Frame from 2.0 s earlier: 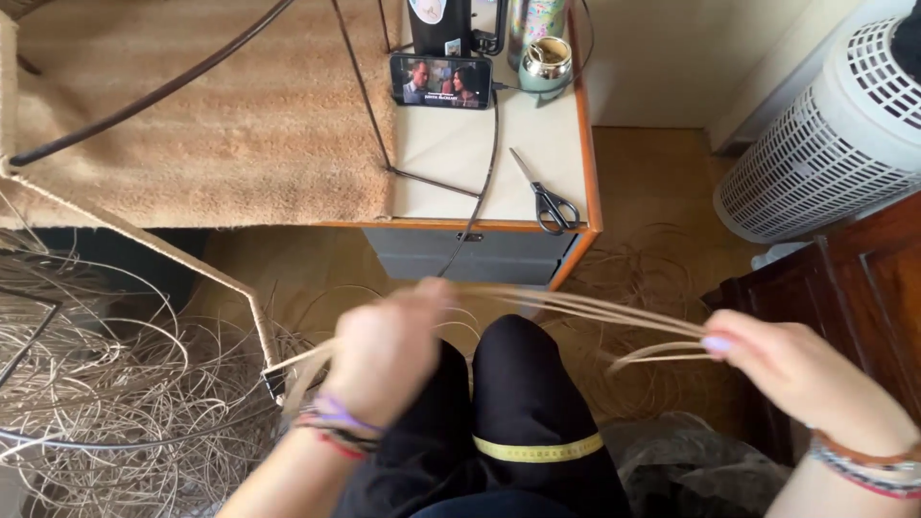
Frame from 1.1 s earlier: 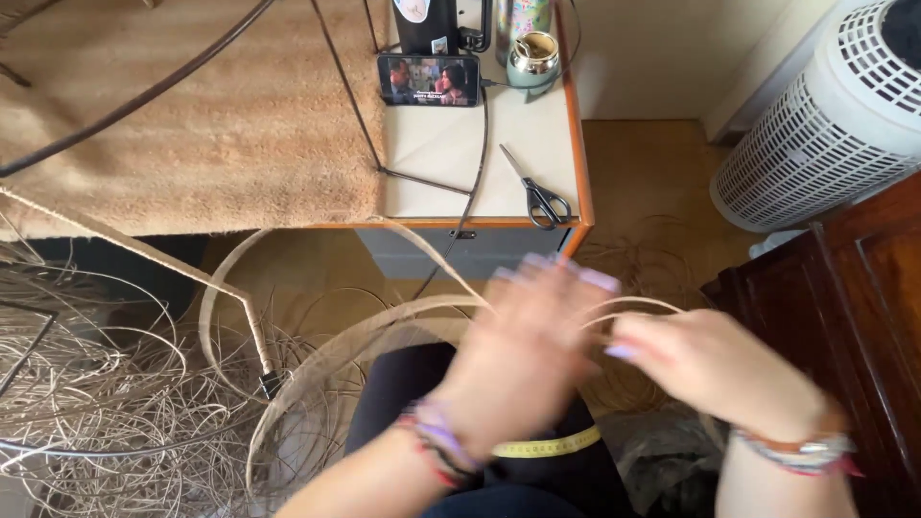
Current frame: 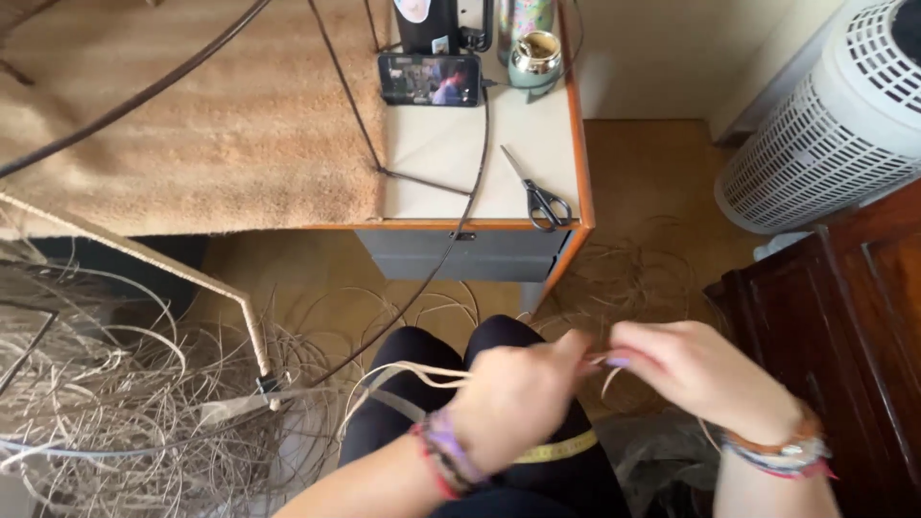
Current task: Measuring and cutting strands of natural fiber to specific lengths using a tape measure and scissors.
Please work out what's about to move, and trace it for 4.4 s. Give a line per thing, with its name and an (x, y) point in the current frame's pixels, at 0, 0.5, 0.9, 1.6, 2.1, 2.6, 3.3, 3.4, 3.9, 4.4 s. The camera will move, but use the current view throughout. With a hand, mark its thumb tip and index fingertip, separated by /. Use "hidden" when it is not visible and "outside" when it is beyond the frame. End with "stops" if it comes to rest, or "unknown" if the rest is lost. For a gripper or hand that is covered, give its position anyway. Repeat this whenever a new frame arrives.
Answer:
bundle of tan fiber strands: (458, 377) (574, 338) (565, 313) (552, 313) (533, 303) (543, 316) (527, 335) (521, 331) (418, 366) (508, 298)
left hand: (589, 367)/(578, 354) (527, 351)/(557, 277) (416, 306)/(401, 314) (432, 325)/(448, 289) (400, 315)/(387, 323) (431, 325)/(414, 333) (425, 340)/(413, 341) (403, 333)/(390, 337) (550, 397)/(546, 321) (502, 307)/(499, 333)
right hand: (610, 364)/(636, 368) (634, 361)/(639, 359) (735, 353)/(733, 364) (666, 347)/(669, 353) (667, 341)/(677, 353) (665, 339)/(677, 362) (632, 348)/(643, 367) (638, 345)/(655, 368) (544, 370)/(546, 372) (558, 208)/(562, 188)

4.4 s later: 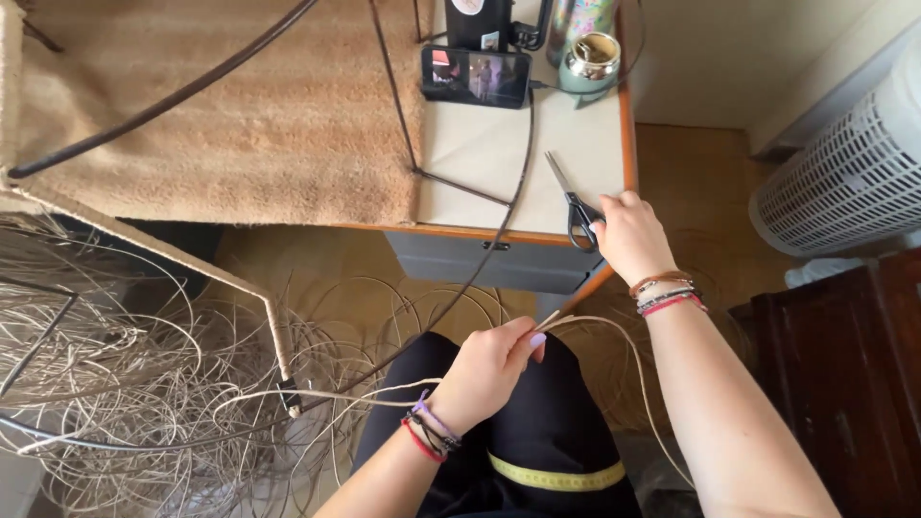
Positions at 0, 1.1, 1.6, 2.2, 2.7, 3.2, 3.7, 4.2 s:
bundle of tan fiber strands: (544, 325) (538, 337) (557, 392) (559, 373) (540, 342) (542, 312) (574, 341) (510, 345)
black-handled scissors: (574, 203) (615, 392) (594, 417) (605, 381) (583, 200) (583, 212) stops
left hand: (537, 334)/(531, 362) (530, 344)/(537, 377) (549, 397)/(539, 434) (544, 384)/(548, 416) (531, 354)/(539, 383) (543, 334)/(561, 312) (575, 362)/(599, 369) (327, 281)/(350, 273)
right hand: (596, 225)/(602, 204) (628, 437)/(590, 417) (590, 469)/(567, 426) (583, 411)/(581, 406) (600, 222)/(602, 221) (580, 381)/(555, 381) (572, 395)/(555, 350) (693, 429)/(678, 439)

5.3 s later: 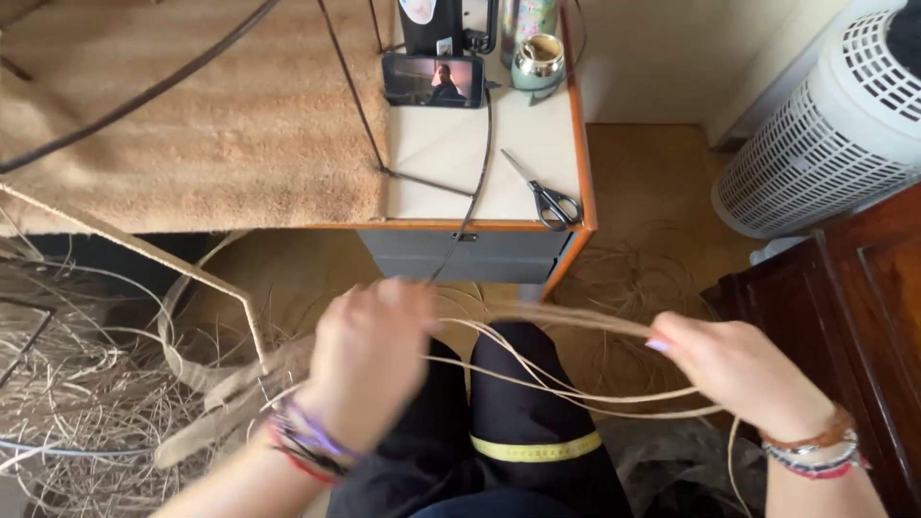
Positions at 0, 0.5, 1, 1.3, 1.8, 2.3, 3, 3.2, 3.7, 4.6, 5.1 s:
bundle of tan fiber strands: (554, 315) (536, 300) (543, 339) (507, 297) (536, 347) (439, 336) (330, 358) (333, 367) (372, 384) (416, 402) (522, 347)
left hand: (400, 318)/(413, 319) (369, 322)/(391, 305) (514, 343)/(510, 344) (357, 314)/(334, 328) (474, 366)/(468, 368) (363, 370)/(336, 392) (309, 390)/(296, 375) (311, 393)/(302, 381) (322, 419)/(284, 405) (565, 458)/(547, 335) (360, 373)/(339, 388)
right hand: (657, 349)/(674, 353) (671, 329)/(685, 331) (562, 337)/(591, 340) (668, 314)/(670, 310) (601, 346)/(615, 352) (516, 313)/(521, 335) (366, 349)/(369, 352) (355, 366)/(359, 370) (447, 376)/(441, 362) (586, 396)/(586, 389) (693, 346)/(694, 350)

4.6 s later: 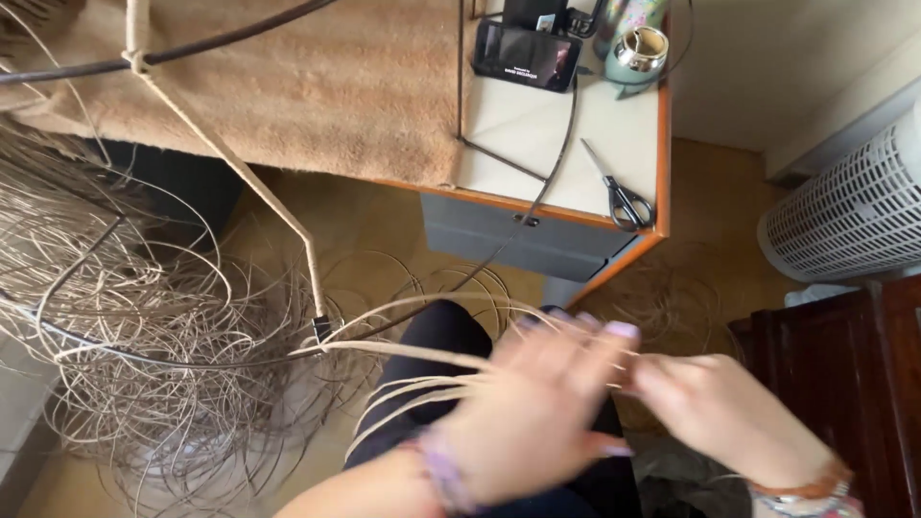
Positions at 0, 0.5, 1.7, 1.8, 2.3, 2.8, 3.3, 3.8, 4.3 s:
bundle of tan fiber strands: (460, 374) (582, 340) (467, 392) (614, 363) (584, 373) (513, 406) (627, 406) (478, 397) (585, 357)
left hand: (620, 456)/(625, 331) (418, 335)/(395, 346) (637, 379)/(608, 352) (585, 380)/(562, 376) (486, 390)/(458, 397) (349, 332)/(328, 352) (607, 371)/(644, 336) (643, 452)/(637, 340) (432, 371)/(405, 378)
right hand: (637, 400)/(638, 393) (755, 371)/(752, 375) (621, 368)/(643, 376) (655, 372)/(677, 380) (681, 371)/(694, 379) (632, 399)/(656, 403) (681, 421)/(695, 421) (632, 408)/(632, 407) (747, 363)/(733, 359)

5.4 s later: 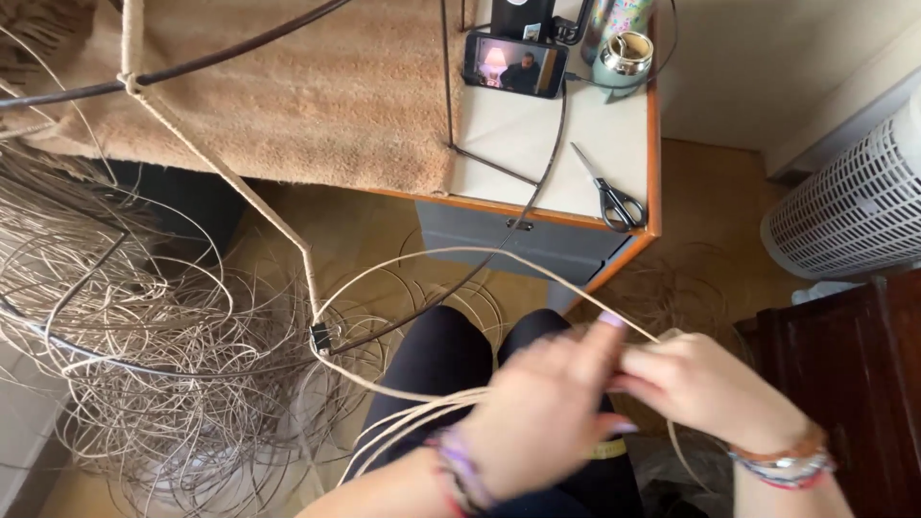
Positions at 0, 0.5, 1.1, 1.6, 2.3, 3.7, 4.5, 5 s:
bundle of tan fiber strands: (460, 400) (608, 354) (614, 355) (459, 414) (466, 405) (439, 396) (427, 391) (526, 334)
left hand: (625, 430)/(620, 325) (428, 359)/(409, 364) (456, 356)/(447, 354) (630, 391)/(595, 382) (637, 396)/(617, 359) (592, 384)/(577, 334) (572, 382)/(539, 383) (427, 359)/(405, 368)
right hand: (612, 388)/(638, 389) (798, 368)/(799, 387) (775, 380)/(783, 399) (626, 382)/(659, 392) (624, 382)/(635, 404) (587, 372)/(611, 379) (565, 378)/(601, 383) (634, 336)/(659, 354)

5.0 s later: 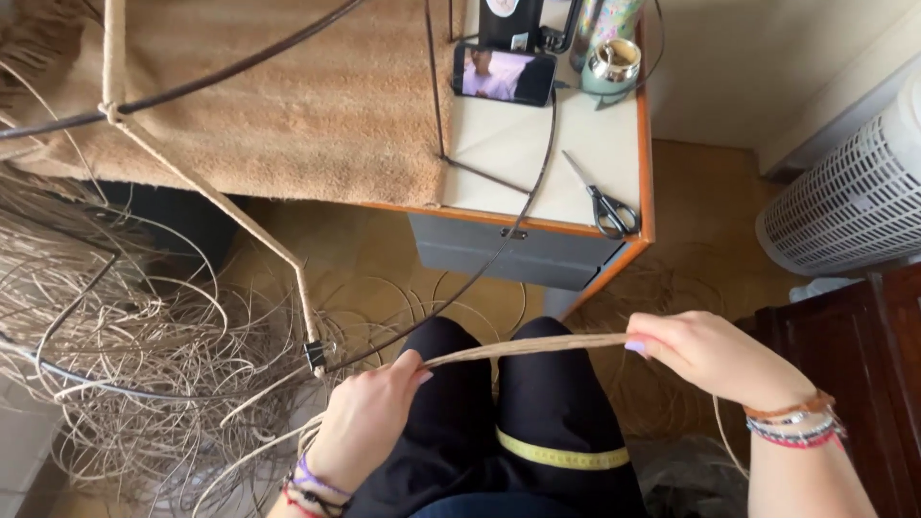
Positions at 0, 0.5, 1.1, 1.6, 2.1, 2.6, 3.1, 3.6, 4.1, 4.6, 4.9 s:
bundle of tan fiber strands: (525, 345) (450, 386) (566, 269) (534, 263) (578, 298) (563, 276) (554, 276) (539, 277) (524, 320) (651, 335) (670, 375)
black-handled scissors: (599, 199) (599, 199) (600, 190) (615, 228) (607, 312) (613, 299) (601, 187) stops
single tan fiber strand: hidden hidden hidden hidden hidden hidden (589, 337) (573, 325) (512, 430) (566, 441) (566, 441)
left hand: (426, 375)/(404, 384) (582, 362)/(569, 302) (559, 281)/(556, 302) (530, 272)/(532, 296) (571, 311)/(564, 332) (557, 284)/(557, 320) (549, 285)/(554, 317) (538, 288)/(539, 314) (521, 334)/(519, 358) (576, 358)/(579, 285) (485, 388)/(479, 397)
right hand: (633, 343)/(659, 361) (579, 345)/(596, 358) (609, 221)/(608, 220) (624, 263)/(626, 238) (597, 352)/(588, 347) (595, 340)/(595, 344) (615, 212)/(619, 204) (606, 362)/(592, 349) (533, 427)/(543, 443) (643, 342)/(624, 376) (767, 309)/(746, 335)

